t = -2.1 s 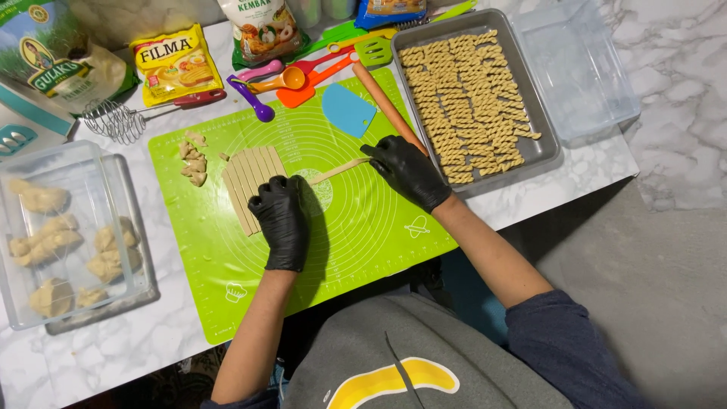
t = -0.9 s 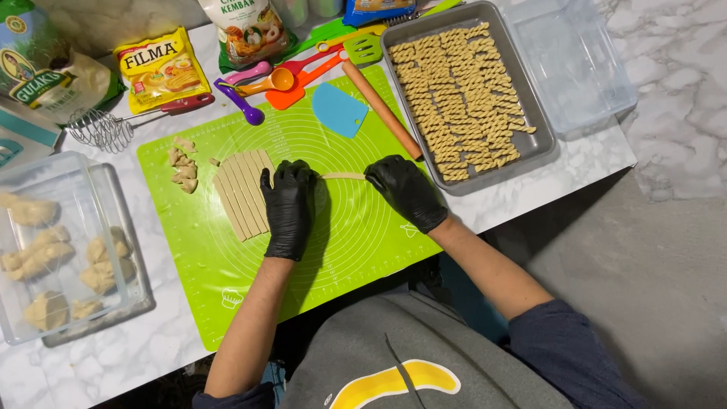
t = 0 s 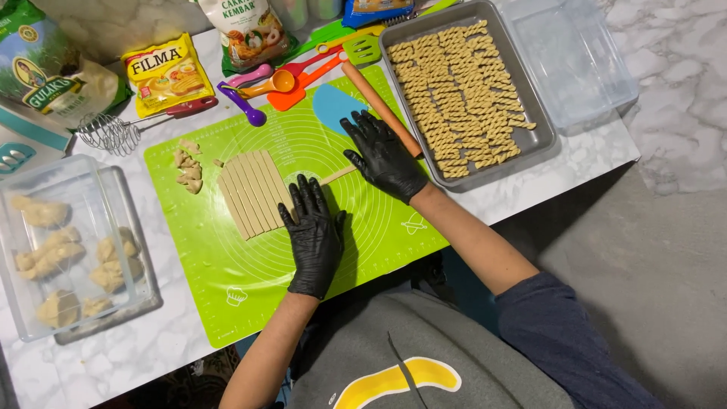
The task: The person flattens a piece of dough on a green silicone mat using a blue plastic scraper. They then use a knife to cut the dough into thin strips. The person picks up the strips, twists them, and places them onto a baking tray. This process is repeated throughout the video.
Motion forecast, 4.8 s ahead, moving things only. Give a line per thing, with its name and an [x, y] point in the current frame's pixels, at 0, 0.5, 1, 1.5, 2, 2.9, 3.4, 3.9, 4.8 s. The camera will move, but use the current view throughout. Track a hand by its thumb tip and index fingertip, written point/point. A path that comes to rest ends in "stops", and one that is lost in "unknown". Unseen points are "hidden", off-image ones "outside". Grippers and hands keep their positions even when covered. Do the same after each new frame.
left hand: [343, 211]/[315, 183] [325, 177]/[317, 144] [314, 180]/[308, 179] [337, 190]/[324, 162] [311, 174]/[306, 172] [320, 181]/[307, 151] [305, 176]/[305, 174] [343, 206]/[312, 184] [306, 170]/[302, 166]
right hand: [344, 153]/[340, 126] [352, 226]/[348, 190] [367, 165]/[372, 161] [339, 182]/[329, 150] [361, 177]/[362, 172] [351, 209]/[351, 169] [360, 173]/[366, 171] [347, 158]/[340, 138] [375, 184]/[375, 178]

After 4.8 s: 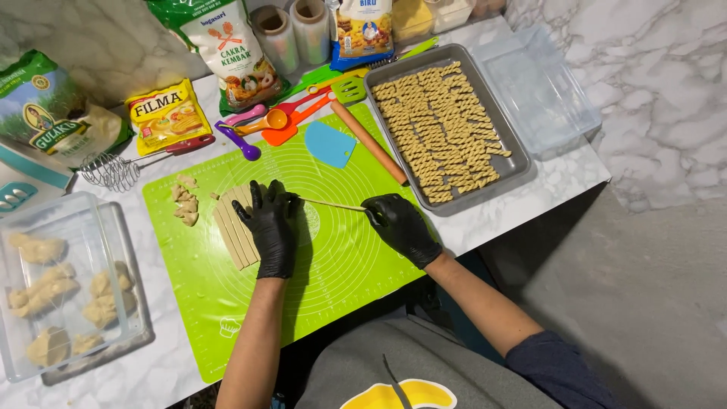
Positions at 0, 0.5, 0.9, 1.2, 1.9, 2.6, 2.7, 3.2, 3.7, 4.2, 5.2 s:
dough strip: [333, 204] [341, 187] [336, 197] [338, 196] [330, 198] [342, 200] [340, 202] [341, 201] [332, 205] [321, 208] [322, 203]
left hand: [298, 200]/[294, 197] [301, 196]/[301, 179] [325, 194]/[328, 182] [345, 207]/[341, 189] [318, 207]/[323, 185] [331, 212]/[335, 190] [332, 211]/[338, 193] [330, 208]/[324, 196] [321, 211]/[318, 204] [321, 218]/[318, 213] [327, 210]/[319, 199]
right hand: [364, 211]/[364, 206] [376, 176]/[378, 167] [358, 187]/[348, 178] [339, 196]/[332, 166] [341, 194]/[339, 182] [351, 191]/[345, 179] [349, 190]/[343, 184] [353, 191]/[353, 197] [337, 195]/[343, 194] [321, 212]/[325, 207] [331, 197]/[330, 187]

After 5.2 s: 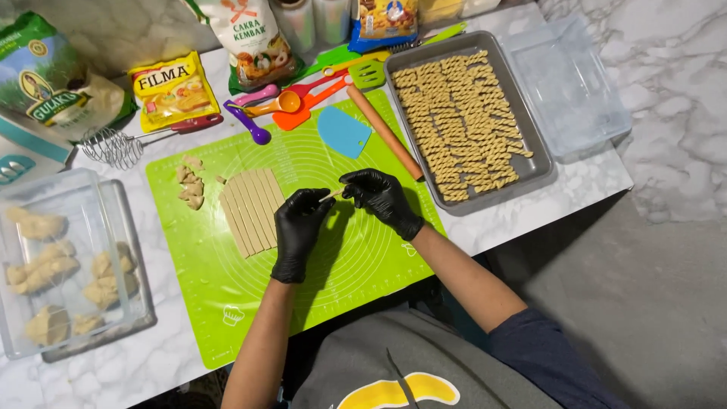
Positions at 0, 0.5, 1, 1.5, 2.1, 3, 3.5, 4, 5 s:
dough strip: [333, 194] [339, 190] [336, 191] [330, 192] [336, 193] [335, 200] [337, 204] [324, 209] [334, 207]
blue plastic scraper: [343, 132] [343, 132] [343, 132] [343, 132] [331, 129] [375, 197] [388, 278] [345, 204] [333, 125]
left hand: [338, 201]/[329, 190] [331, 197]/[332, 185] [327, 197]/[328, 184] [327, 200]/[319, 183] [324, 200]/[320, 200] [319, 209]/[318, 204] [324, 213]/[318, 208] [319, 215]/[314, 212] [264, 203]/[255, 178]
right hand: [343, 188]/[342, 177] [340, 192]/[338, 176] [343, 184]/[343, 176] [342, 181]/[343, 173] [317, 144]/[332, 115] [368, 227]/[365, 179] [386, 307]/[379, 255] [338, 206]/[344, 183] [342, 194]/[346, 188]

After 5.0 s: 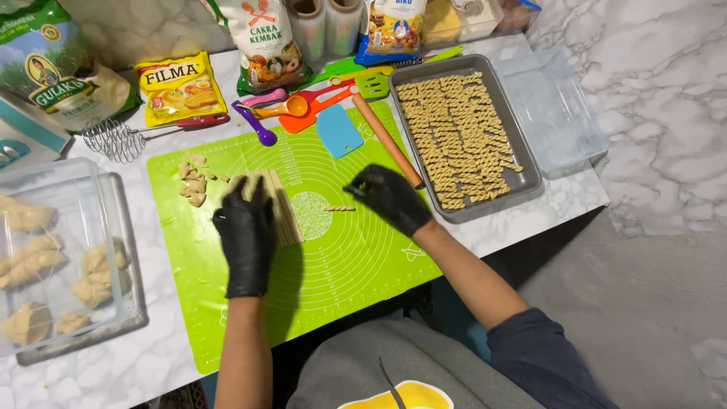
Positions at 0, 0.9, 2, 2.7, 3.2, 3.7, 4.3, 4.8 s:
dough strip: [340, 209] [339, 210] [514, 169] stops
dough strip: hidden hidden hidden [292, 220] [289, 195] [317, 204] [325, 194] [331, 193]
left hand: [270, 202]/[262, 177] [347, 236]/[324, 207] [294, 230]/[265, 200] [274, 172]/[272, 169] [289, 178]/[284, 174] [290, 196]/[304, 181] [294, 208]/[291, 203] [337, 229]/[316, 199]
right hand: [349, 197]/[352, 191] [350, 209]/[346, 203] [521, 173]/[523, 167] [363, 229]/[362, 228] [354, 218]/[348, 208] [333, 217]/[325, 206] [357, 189]/[352, 183] [337, 192]/[344, 156]

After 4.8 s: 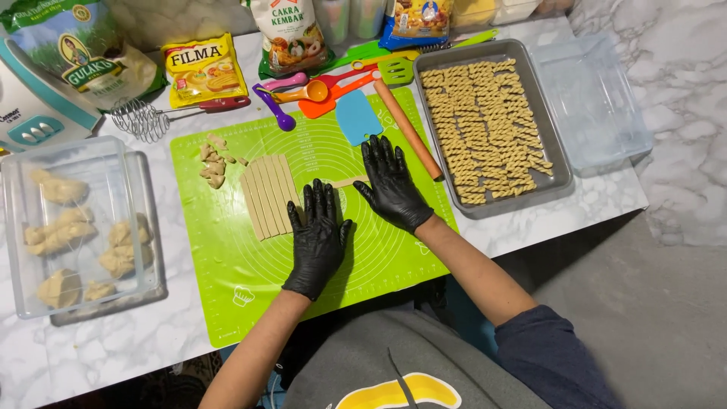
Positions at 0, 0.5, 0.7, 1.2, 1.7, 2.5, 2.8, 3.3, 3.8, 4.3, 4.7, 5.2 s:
left hand: [350, 218]/[331, 187] [339, 186]/[330, 154] [334, 183]/[332, 157] [320, 205]/[327, 200] [347, 199]/[338, 167] [347, 216]/[337, 198] [355, 210]/[333, 182] [330, 186]/[333, 166] [329, 214]/[326, 196] [328, 197]/[318, 167] [318, 186]/[318, 167] [319, 183]/[318, 177]
right hand: [352, 182]/[361, 145] [357, 230]/[352, 195] [367, 225]/[357, 203] [374, 182]/[382, 184] [363, 213]/[361, 181] [375, 188]/[378, 185] [362, 183]/[357, 154] [374, 216]/[367, 203] [377, 181]/[384, 180] [375, 215]/[371, 183] [389, 209]/[378, 195] [393, 201]/[392, 195]

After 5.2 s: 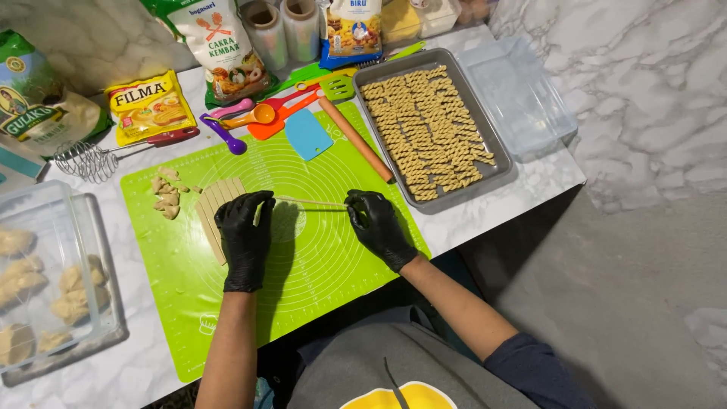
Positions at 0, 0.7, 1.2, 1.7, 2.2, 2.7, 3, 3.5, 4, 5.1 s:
dough strip: [309, 202] [305, 195] [298, 169] [285, 172] [292, 170] [290, 170] [292, 169] [287, 171] [284, 169] [294, 171]
left hand: [274, 200]/[272, 194] [278, 195]/[275, 180] [302, 175]/[300, 160] [272, 168]/[268, 163] [277, 179]/[284, 164] [282, 180]/[276, 158] [289, 179]/[285, 160] [282, 181]/[275, 163] [272, 172]/[272, 159] [281, 182]/[277, 173]
right hand: [348, 207]/[345, 201] [331, 190]/[329, 176] [296, 172]/[295, 159] [285, 177]/[280, 153] [303, 163]/[297, 158] [305, 165]/[299, 159] [303, 167]/[301, 161] [303, 164]/[302, 160] [301, 166]/[297, 158] [305, 164]/[306, 153]

